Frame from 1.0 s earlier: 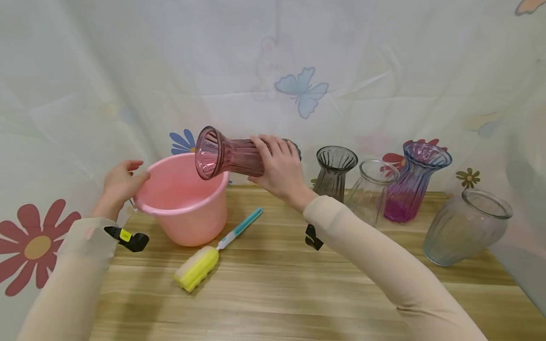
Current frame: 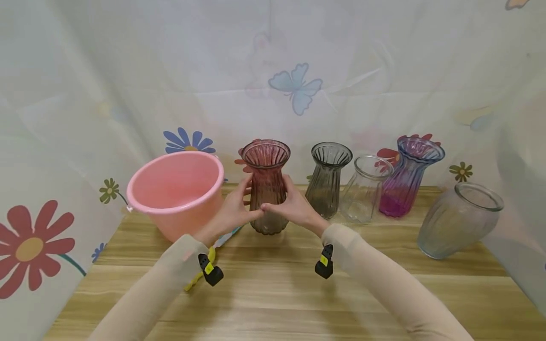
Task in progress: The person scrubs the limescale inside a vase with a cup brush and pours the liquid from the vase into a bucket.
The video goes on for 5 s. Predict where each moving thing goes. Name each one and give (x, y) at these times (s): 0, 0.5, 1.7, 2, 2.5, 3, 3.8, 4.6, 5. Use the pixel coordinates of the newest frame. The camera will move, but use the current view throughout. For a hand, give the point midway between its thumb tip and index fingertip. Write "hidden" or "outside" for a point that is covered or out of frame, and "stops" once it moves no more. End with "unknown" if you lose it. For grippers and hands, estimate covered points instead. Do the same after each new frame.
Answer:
red ribbed glass vase: (268, 189) (275, 201) (274, 178) stops
smoky gray ribbed glass vase: (326, 182) (326, 182) (326, 182) (326, 182) (326, 182) (324, 181) (322, 187) (299, 212) (295, 230)
left hand: (265, 191) (275, 201) (273, 179) (273, 176) (267, 189) (274, 211) (293, 210) (296, 211) (294, 228)
right hand: (273, 187) (281, 198) (290, 192) (294, 198) (326, 194) (335, 175) (326, 178) (303, 203) (298, 221)

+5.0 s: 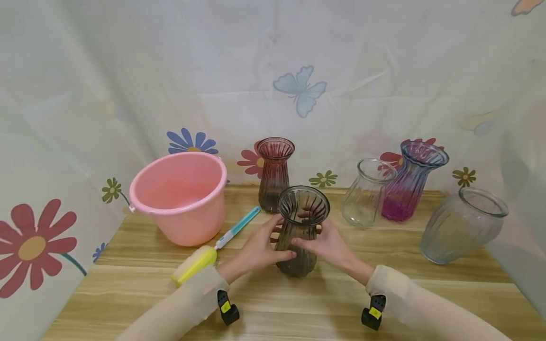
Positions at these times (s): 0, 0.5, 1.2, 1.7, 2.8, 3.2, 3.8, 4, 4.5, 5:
yellow sponge cup brush with teal handle: (217, 247) (217, 247) (256, 212) (257, 212) (233, 233) (226, 231) (212, 197) (205, 181) (226, 172) (254, 180)
left hand: (297, 231) (295, 237) (264, 213) (261, 217) (273, 205) (260, 173) (164, 145) (136, 145) (150, 146) (190, 130)
right hand: (301, 223) (298, 228) (303, 237) stops

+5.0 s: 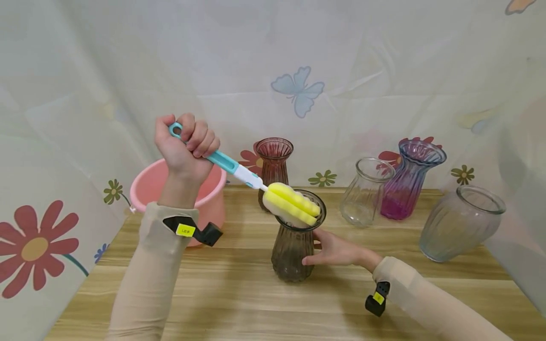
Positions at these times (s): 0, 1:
yellow sponge cup brush with teal handle: (253, 180) (281, 178)
left hand: (189, 130) (268, 116)

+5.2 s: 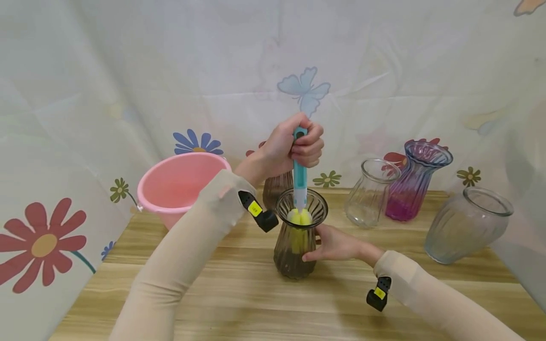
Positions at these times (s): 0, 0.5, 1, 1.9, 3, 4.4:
yellow sponge cup brush with teal handle: (300, 197) (300, 224) (301, 224) (300, 196) (301, 224) (301, 224)
left hand: (307, 139) (310, 173) (313, 176) (304, 136) (309, 176) (311, 174)

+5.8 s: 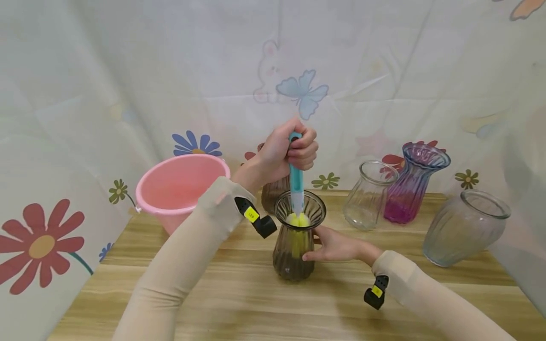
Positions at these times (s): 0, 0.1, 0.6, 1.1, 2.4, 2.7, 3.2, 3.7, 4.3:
yellow sponge cup brush with teal handle: (297, 202) (299, 211) (299, 225) (299, 225) (298, 226) (299, 226) (298, 223) (293, 202) (283, 190)
left hand: (304, 144) (305, 153) (308, 177) (308, 176) (310, 176) (310, 178) (306, 170) (293, 141) (266, 127)

